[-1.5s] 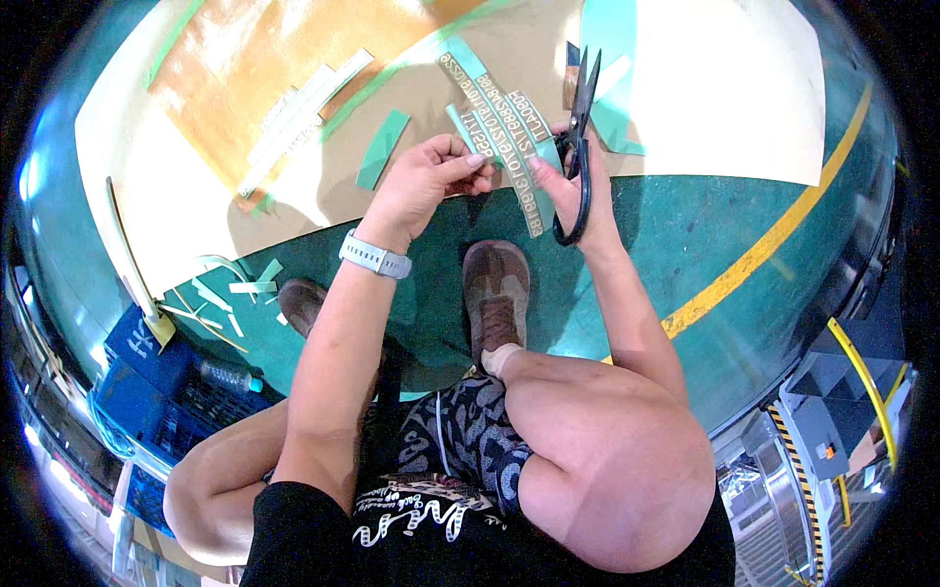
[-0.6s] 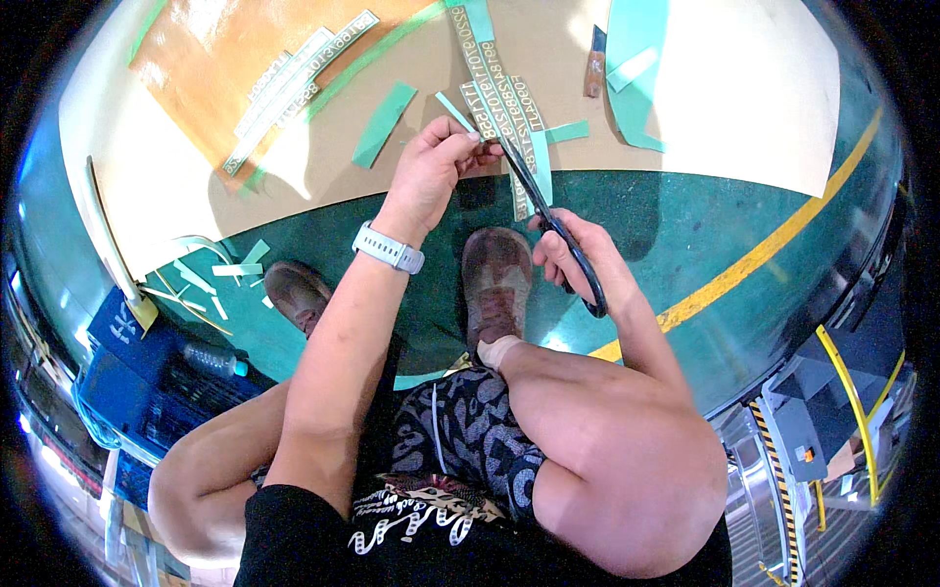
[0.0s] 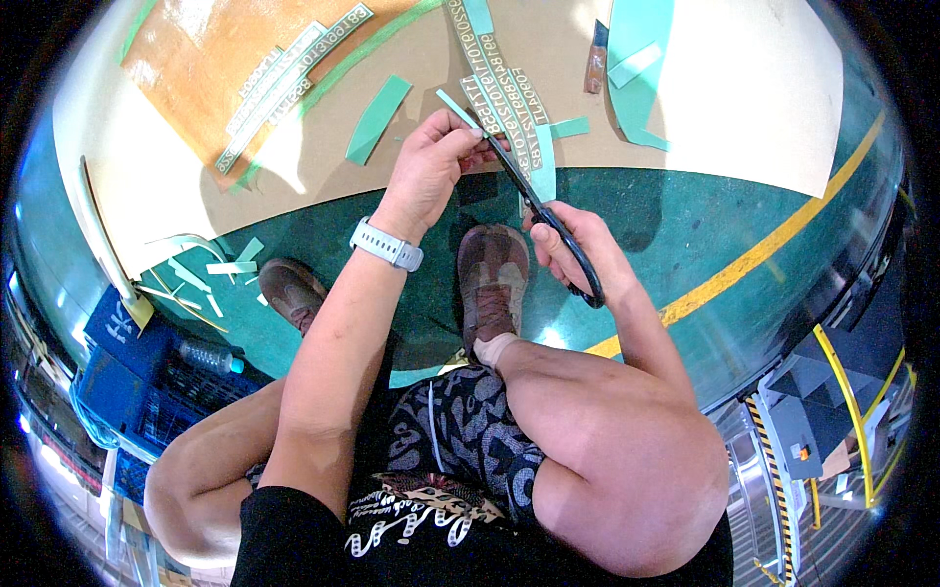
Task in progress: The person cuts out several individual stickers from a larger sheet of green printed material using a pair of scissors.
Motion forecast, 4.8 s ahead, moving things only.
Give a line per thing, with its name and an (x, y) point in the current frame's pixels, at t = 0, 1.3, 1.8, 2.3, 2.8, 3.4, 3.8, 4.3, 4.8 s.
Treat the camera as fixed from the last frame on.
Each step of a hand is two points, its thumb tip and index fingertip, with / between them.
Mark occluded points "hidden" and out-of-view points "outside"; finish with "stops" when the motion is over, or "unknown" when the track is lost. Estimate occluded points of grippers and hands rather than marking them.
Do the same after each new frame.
black scissors: (538, 208) (594, 171) (579, 196) (559, 268) (558, 252) stops
left hand: (474, 130)/(483, 127) (504, 179)/(484, 162) (500, 155)/(502, 154) (501, 150)/(504, 149) (515, 148)/(519, 149) stops
right hand: (529, 226)/(531, 233) (561, 186)/(582, 171) (552, 210)/(563, 194) (554, 280)/(543, 274) (546, 263)/(546, 264) stops

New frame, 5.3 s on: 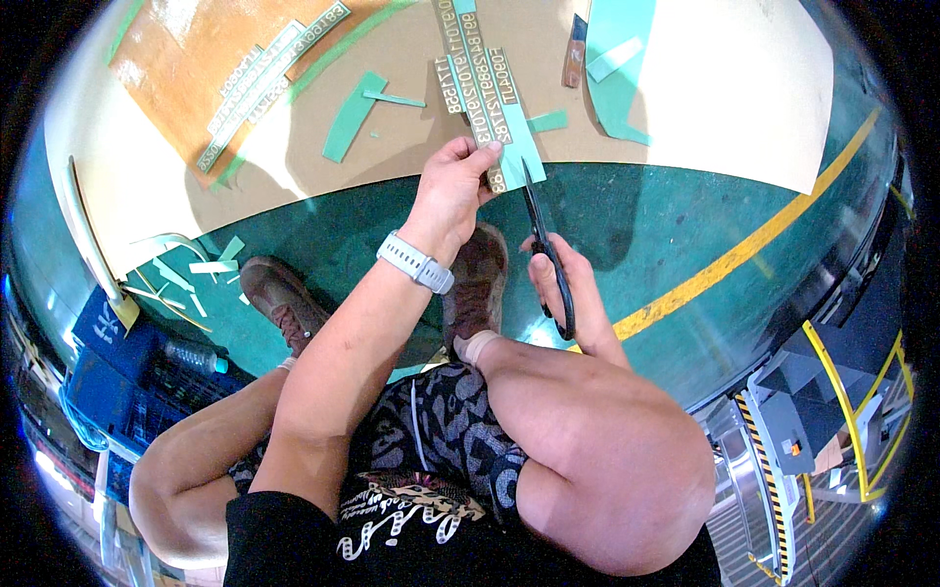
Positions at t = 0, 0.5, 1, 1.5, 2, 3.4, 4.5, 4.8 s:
black scissors: (542, 244) (543, 244) (543, 244) (541, 241) (539, 236) (539, 231) stops
right hand: (527, 255)/(531, 252) (528, 252)/(530, 259) (528, 251)/(531, 260) (527, 250)/(532, 262) (525, 244)/(531, 252) (527, 238)/(528, 248) (521, 236)/(527, 249) (520, 233)/(530, 248)

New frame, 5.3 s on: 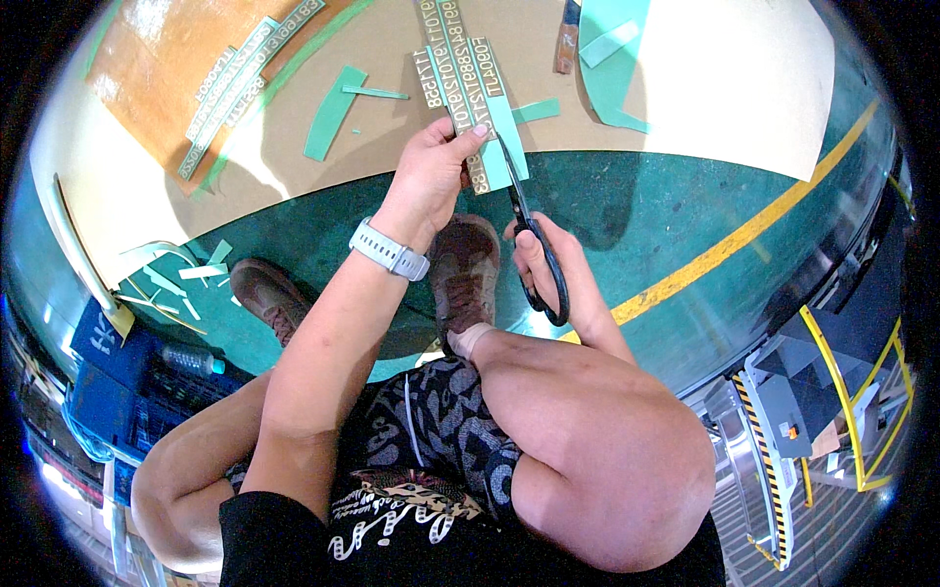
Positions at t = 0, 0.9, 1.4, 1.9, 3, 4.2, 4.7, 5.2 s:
black scissors: (526, 223) (524, 211) (524, 211) (527, 208) (523, 207) (512, 210) (523, 195) (502, 188)
green sheet with printed numbers: (457, 82) (461, 86) (463, 86) (466, 88) (462, 88) (450, 88) (407, 99) (409, 104)
left hand: (482, 126)/(491, 121) (488, 136)/(494, 128) (489, 131)/(494, 126) (493, 138)/(498, 131) (480, 107)/(483, 101) (470, 108)/(470, 98) (419, 138)/(407, 93) (408, 156)/(409, 100)
right hand: (514, 233)/(517, 245) (509, 222)/(515, 237) (515, 218)/(510, 230) (510, 214)/(515, 233) (500, 216)/(514, 225) (492, 233)/(503, 232) (519, 217)/(520, 214) (496, 207)/(504, 209)

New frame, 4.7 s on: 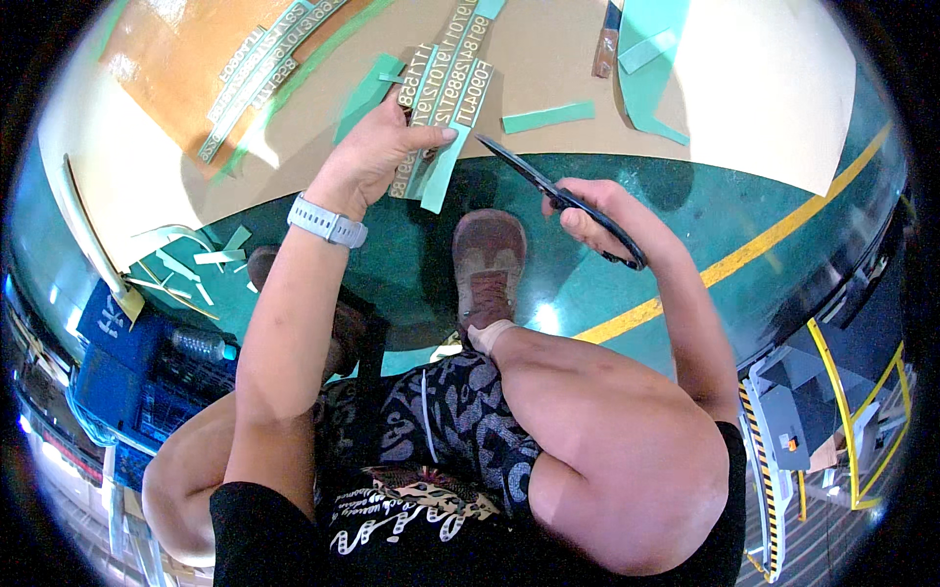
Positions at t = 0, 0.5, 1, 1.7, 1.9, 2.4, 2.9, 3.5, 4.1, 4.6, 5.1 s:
black scissors: (560, 197) (539, 188) (536, 186) (539, 187) (539, 188) (539, 188) (540, 190) (595, 83) (531, 66) (614, 52) (596, 59)
green sheet with printed numbers: (445, 91) (447, 96) (448, 96) (449, 95) (449, 96) (446, 94) (445, 93) (444, 88) (459, 82) (494, 74) (394, 79)
left hand: (457, 131)/(444, 85) (445, 149)/(446, 92) (444, 152)/(446, 96) (445, 147)/(450, 93) (444, 148)/(449, 94) (440, 144)/(450, 94) (439, 145)/(449, 95) (441, 133)/(436, 102) (452, 142)/(456, 100) (462, 178)/(466, 123) (396, 84)/(411, 57)
right hand: (557, 220)/(554, 214) (535, 208)/(538, 209) (530, 213)/(538, 207) (530, 215)/(533, 209) (532, 217)/(536, 211) (529, 220)/(535, 210) (529, 227)/(537, 206) (573, 94)/(606, 80) (492, 73)/(517, 66) (554, 57)/(581, 36) (560, 65)/(571, 44)

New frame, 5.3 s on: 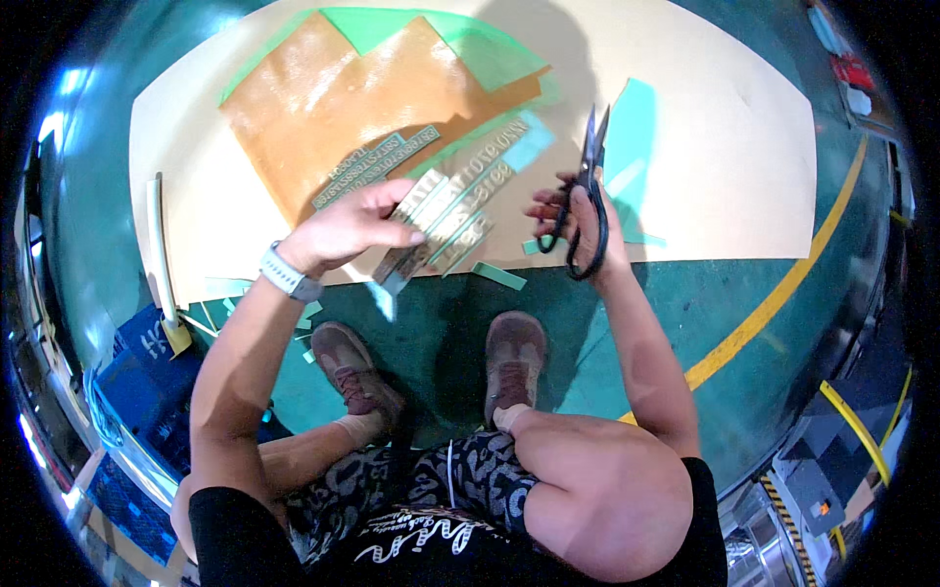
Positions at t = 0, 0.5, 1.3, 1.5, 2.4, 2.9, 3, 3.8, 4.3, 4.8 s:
black scissors: (586, 183) (615, 196) (597, 293) (584, 282) stops
green sheet with printed numbers: (452, 208) (464, 236) (495, 226) (496, 231) (491, 224) stops
left hand: (423, 237)/(444, 207) (442, 242)/(457, 225) (569, 209)/(560, 211) (573, 215)/(560, 219) stops
right hand: (572, 182)/(563, 176) (583, 210)/(582, 190) (588, 303)/(580, 287) (576, 289)/(569, 279) (576, 278)/(564, 277) (577, 277)/(565, 278) (577, 278)/(567, 279) (574, 279)/(571, 287) stops

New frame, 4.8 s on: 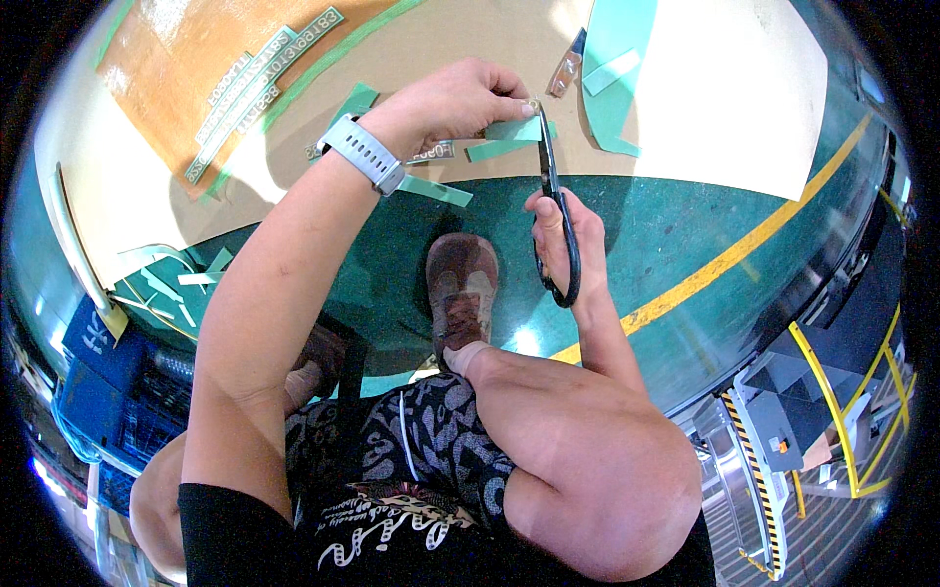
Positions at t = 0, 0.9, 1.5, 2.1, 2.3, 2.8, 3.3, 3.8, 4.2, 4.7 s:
black scissors: (552, 195) (586, 151) (546, 202) (517, 261) (515, 253) (514, 249) (514, 246) stops
green sheet with printed numbers: (426, 125) (434, 137) (439, 109) (443, 106) (448, 102) stops
left hand: (535, 109)/(526, 117) (475, 163)/(488, 172) (468, 176)/(442, 142) (469, 179)/(440, 138) (473, 179)/(442, 137) stops
right hand: (535, 199)/(533, 209) (547, 154)/(560, 134) (510, 215)/(526, 192) (507, 278)/(504, 263) (503, 265)/(505, 262) (501, 261)/(503, 257) (497, 257)/(507, 255) (498, 257)/(507, 260) (495, 252)/(506, 256) (496, 246)/(507, 259)

